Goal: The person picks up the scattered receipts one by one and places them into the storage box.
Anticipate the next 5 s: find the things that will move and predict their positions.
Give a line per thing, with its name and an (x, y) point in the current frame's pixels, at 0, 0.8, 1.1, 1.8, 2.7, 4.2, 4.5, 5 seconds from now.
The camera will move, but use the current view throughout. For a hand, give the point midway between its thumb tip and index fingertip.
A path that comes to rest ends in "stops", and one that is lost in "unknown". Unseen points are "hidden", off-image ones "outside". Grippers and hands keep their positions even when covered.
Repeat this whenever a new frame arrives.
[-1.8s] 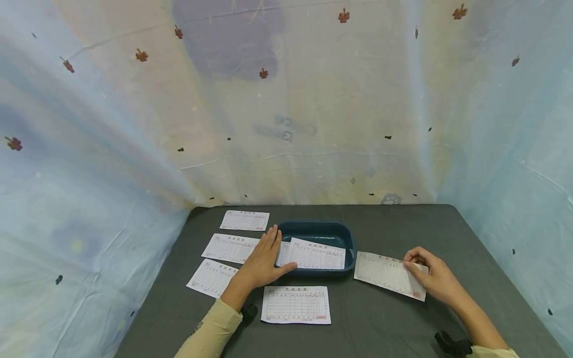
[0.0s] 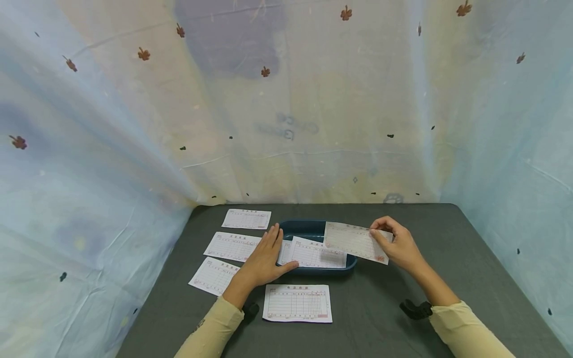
cream paper receipt: (356, 242) (331, 244) (325, 245) (320, 249) stops
right hand: (368, 232) (341, 232) (335, 233) (327, 240) (328, 241) (339, 273) (334, 285) (328, 296)

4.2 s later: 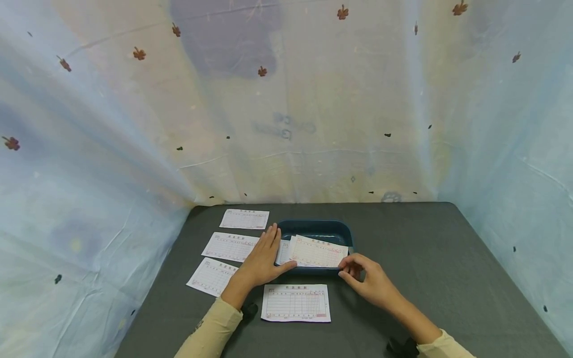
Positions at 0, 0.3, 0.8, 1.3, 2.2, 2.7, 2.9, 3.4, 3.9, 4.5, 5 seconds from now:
white paper receipt: (295, 303) (295, 303) (295, 303) (295, 303) (295, 303) (294, 305) (294, 311) (301, 306) (315, 295) (331, 282) (343, 268)
right hand: (337, 273) (332, 285) (326, 296) (322, 299) (321, 304) (323, 307) (323, 308) (331, 302) (345, 291) (363, 280) (373, 267)

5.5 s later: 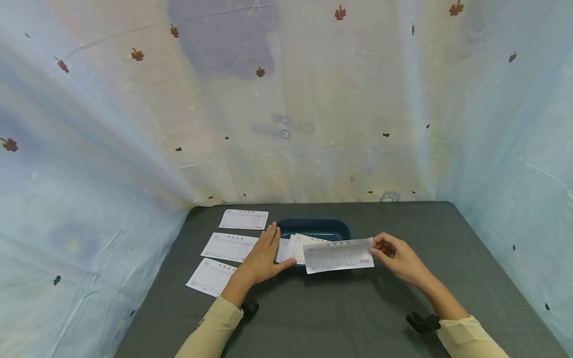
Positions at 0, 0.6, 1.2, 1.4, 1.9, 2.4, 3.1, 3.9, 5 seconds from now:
white paper receipt: (338, 256) (323, 243) (315, 246) (315, 247) (310, 254) stops
right hand: (368, 252) (352, 243) (340, 246) (340, 246) (339, 239) (333, 237) (331, 240) stops

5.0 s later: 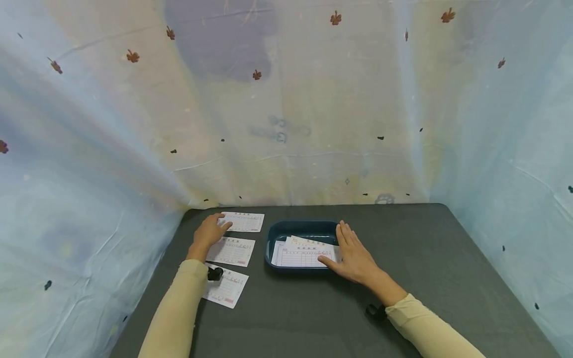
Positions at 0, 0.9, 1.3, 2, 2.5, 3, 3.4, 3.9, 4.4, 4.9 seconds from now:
white paper receipt: (241, 222) (241, 222) (240, 222) (242, 224) (243, 220) (246, 211) (250, 210) (265, 218) (282, 233) (295, 240)
left hand: (222, 220) (215, 223) (216, 224) (215, 223) (214, 217) (215, 213) (218, 213) (234, 220) (252, 228) (266, 234)

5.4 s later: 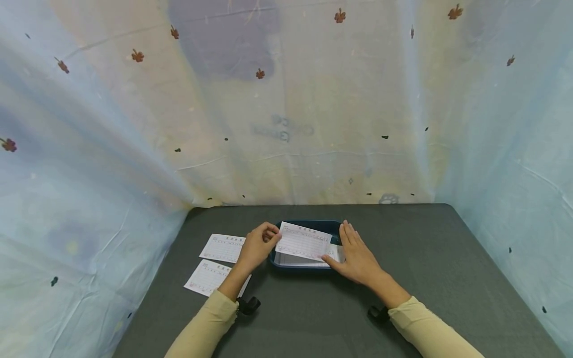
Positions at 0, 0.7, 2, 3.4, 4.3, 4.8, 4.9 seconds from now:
white paper receipt: (304, 242) (306, 245) (309, 255) stops
left hand: (276, 235) (281, 237) (250, 232) (212, 240) stops

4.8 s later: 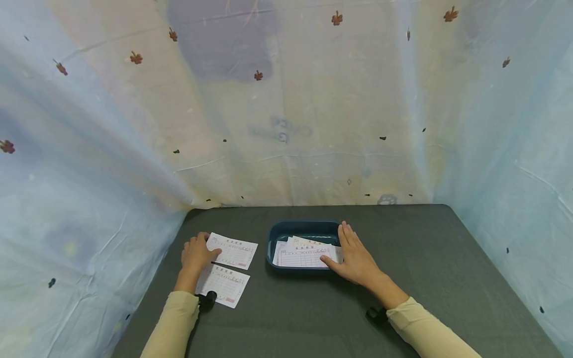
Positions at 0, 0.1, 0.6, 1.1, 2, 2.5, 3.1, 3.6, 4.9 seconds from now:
white paper receipt: (231, 251) (231, 250) (232, 250) (235, 244) (233, 219) (252, 217) (278, 227) (294, 235) (311, 247)
left hand: (208, 244) (207, 244) (203, 243) (203, 236) (199, 220) (218, 217) (247, 224) (264, 230) (285, 240)

